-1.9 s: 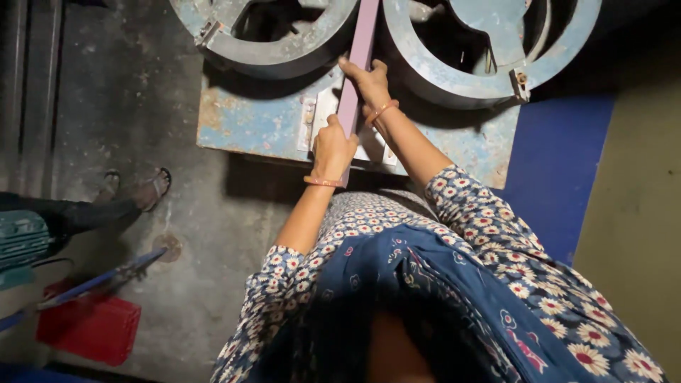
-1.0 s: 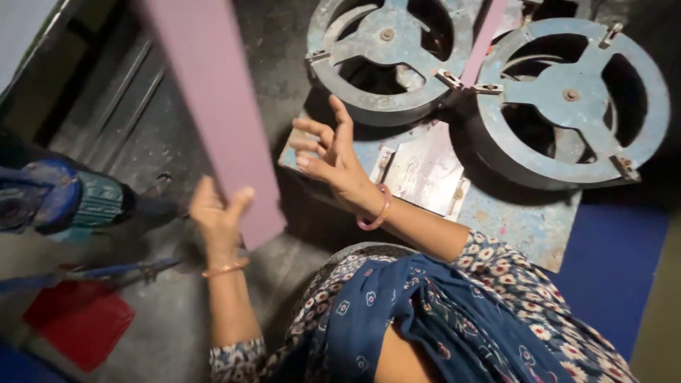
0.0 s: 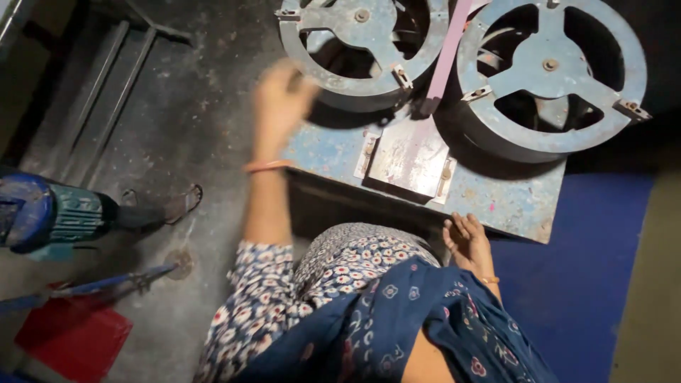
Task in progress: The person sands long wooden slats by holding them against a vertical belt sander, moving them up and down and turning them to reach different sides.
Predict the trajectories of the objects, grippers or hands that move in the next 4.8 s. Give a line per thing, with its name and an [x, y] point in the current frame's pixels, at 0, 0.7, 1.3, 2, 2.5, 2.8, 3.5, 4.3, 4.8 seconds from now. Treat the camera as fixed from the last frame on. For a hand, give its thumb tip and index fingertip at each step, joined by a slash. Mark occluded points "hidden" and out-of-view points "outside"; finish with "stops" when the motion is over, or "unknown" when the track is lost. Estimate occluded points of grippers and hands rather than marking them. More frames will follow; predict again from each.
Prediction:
long pink rectangular bar: [454, 32] [486, 32] [450, 63] [438, 99] [438, 96] [436, 105] [434, 126] [312, 134] [218, 159]
left hand: [306, 86]/[294, 69] [465, 107]/[448, 91] [432, 120]/[421, 108] [411, 137]/[404, 126] [407, 154]/[398, 142] [405, 164]/[395, 152] [401, 187]/[389, 175] [270, 210]/[253, 191] [132, 167]/[118, 163]
right hand: [466, 221]/[469, 215] [541, 272]/[537, 271] [529, 246]/[523, 246] [503, 231]/[500, 226] [466, 183]/[460, 176] [444, 121]/[434, 127] [424, 97]/[419, 105] [328, 193]/[339, 139] [459, 225]/[464, 212]

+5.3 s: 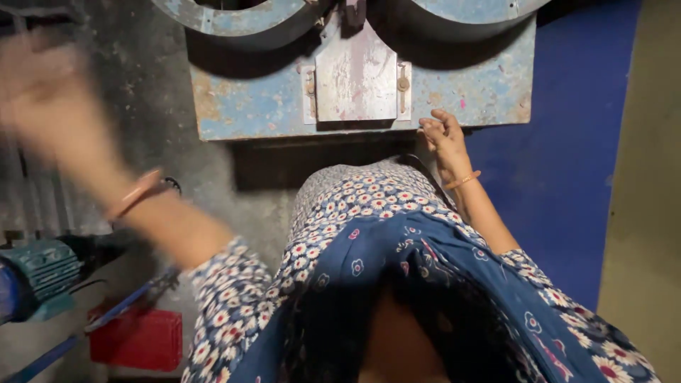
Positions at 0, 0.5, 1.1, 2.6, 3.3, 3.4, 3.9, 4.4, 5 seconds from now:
long pink rectangular bar: [354, 11] outside [246, 25] [319, 24] [310, 42] [306, 52] [34, 162] outside hidden
right hand: [428, 126]/[433, 111] [466, 153]/[472, 142] [409, 153]/[416, 143] [322, 33]/[326, 45] [307, 43]/[308, 50] [303, 51]/[305, 58] [133, 179]/[106, 97] [328, 178]/[310, 149] [378, 156]/[375, 130]

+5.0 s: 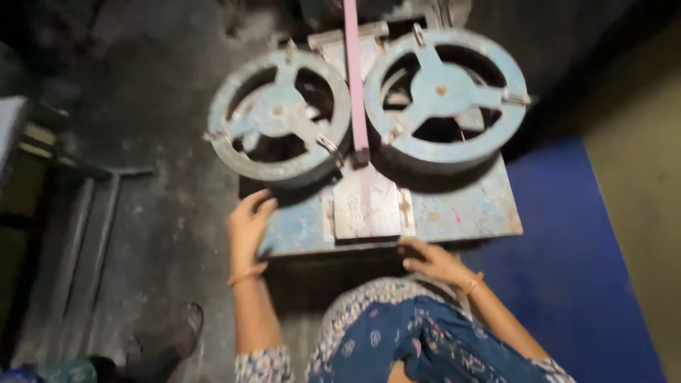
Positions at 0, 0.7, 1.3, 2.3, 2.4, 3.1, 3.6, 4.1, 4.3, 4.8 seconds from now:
long pink rectangular bar: [354, 69] [337, 168] [334, 172] [332, 151] [334, 153] [338, 174] [338, 187] [217, 214] [155, 277] hidden
left hand: [267, 201]/[261, 192] [353, 180]/[332, 175] [342, 192]/[330, 183] [342, 208]/[329, 203] [343, 212]/[330, 207] [346, 237]/[332, 232] [344, 256]/[329, 248] [283, 291]/[259, 285] [191, 304]/[149, 310] [75, 334]/[48, 342]
right hand: [405, 263]/[399, 242] [457, 291]/[455, 272] [441, 269]/[437, 251] [340, 157]/[344, 169] [338, 154]/[342, 170] [337, 146]/[332, 148] [338, 158]/[334, 165] [227, 263]/[242, 196] [250, 311]/[225, 256] [424, 225]/[422, 217]

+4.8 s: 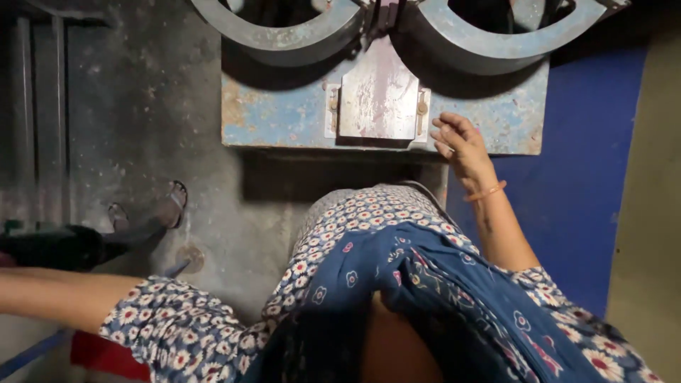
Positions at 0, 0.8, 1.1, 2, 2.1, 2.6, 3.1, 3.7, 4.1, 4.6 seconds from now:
long pink rectangular bar: [387, 13] outside outside outside outside outside outside [351, 13] [353, 30] [297, 57]
left hand: [31, 206]/[1, 212] [380, 28]/[348, 12] [375, 19]/[354, 6] [354, 34]/[340, 23] [354, 38]/[340, 27] [349, 63]/[332, 52] [352, 83]/[332, 72] [353, 101]/[332, 91] [352, 120]/[330, 108] [306, 180]/[279, 160]
right hand: [442, 130]/[440, 118] [478, 148]/[473, 139] [494, 154]/[490, 145] [405, 83]/[401, 75] [388, 62]/[386, 54] outside/[355, 5] [333, 4]/[350, 8] [334, 31]/[346, 27] [335, 50]/[353, 34] [277, 126]/[299, 68]

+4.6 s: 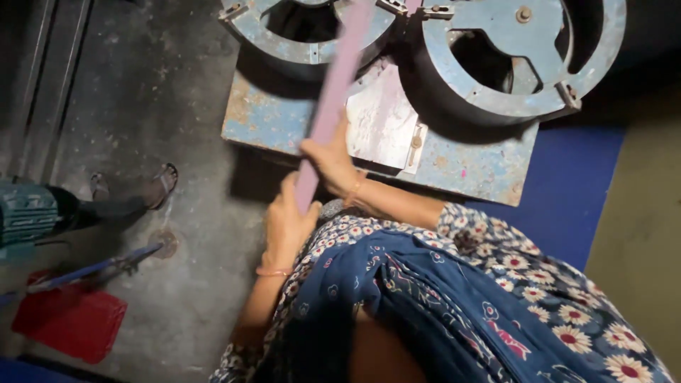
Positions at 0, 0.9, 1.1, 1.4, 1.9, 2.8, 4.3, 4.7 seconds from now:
long pink rectangular bar: [335, 94] outside outside hidden hidden hidden hidden hidden
long pink rectangular bar: [413, 6] [413, 6] [413, 6] [413, 6] [416, 66] [445, 41] [439, 62] [435, 65]
left hand: [314, 201]/[294, 177] [20, 159]/outside outside [209, 110]/[196, 93] [413, 100]/[389, 76] [415, 101]/[405, 82] [403, 136]/[390, 123] [401, 142]/[386, 130]
right hand: [301, 147]/[331, 102] [381, 163]/[392, 141] [400, 177]/[414, 161] [415, 189]/[427, 172] [467, 218]/[473, 206] [493, 203]/[494, 191] [427, 68]/[428, 82] [416, 50]/[414, 72]

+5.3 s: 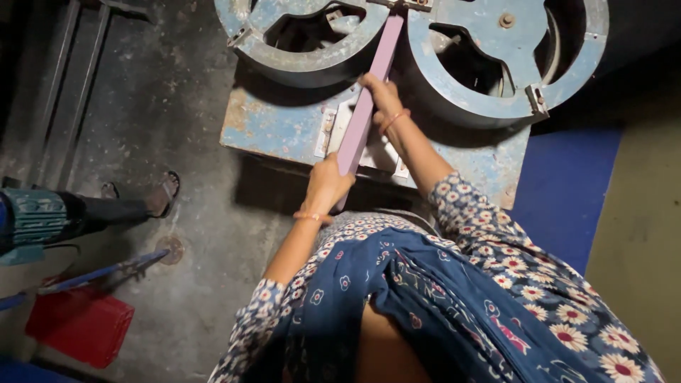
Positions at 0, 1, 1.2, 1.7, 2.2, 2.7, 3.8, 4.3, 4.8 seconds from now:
long pink rectangular bar: [368, 98] [34, 158] [20, 171] hidden hidden hidden hidden hidden hidden
long pink rectangular bar: hidden outside outside outside [404, 40] [411, 9] outside [416, 3] [419, 12]
left hand: [347, 172]/[340, 161] [36, 151]/outside [1, 159]/outside [327, 109]/[321, 90] [409, 84]/[388, 73] [402, 77]/[390, 64] [391, 94]/[382, 85] [385, 105]/[376, 95] [385, 121]/[375, 111]
right hand: [361, 79]/[369, 83] [383, 170]/[396, 144] [401, 170]/[410, 150] [434, 207]/[442, 189] [466, 226]/[474, 211] [487, 223]/[493, 208] [468, 186]/[470, 170] [440, 170]/[440, 155] [416, 107]/[416, 103]

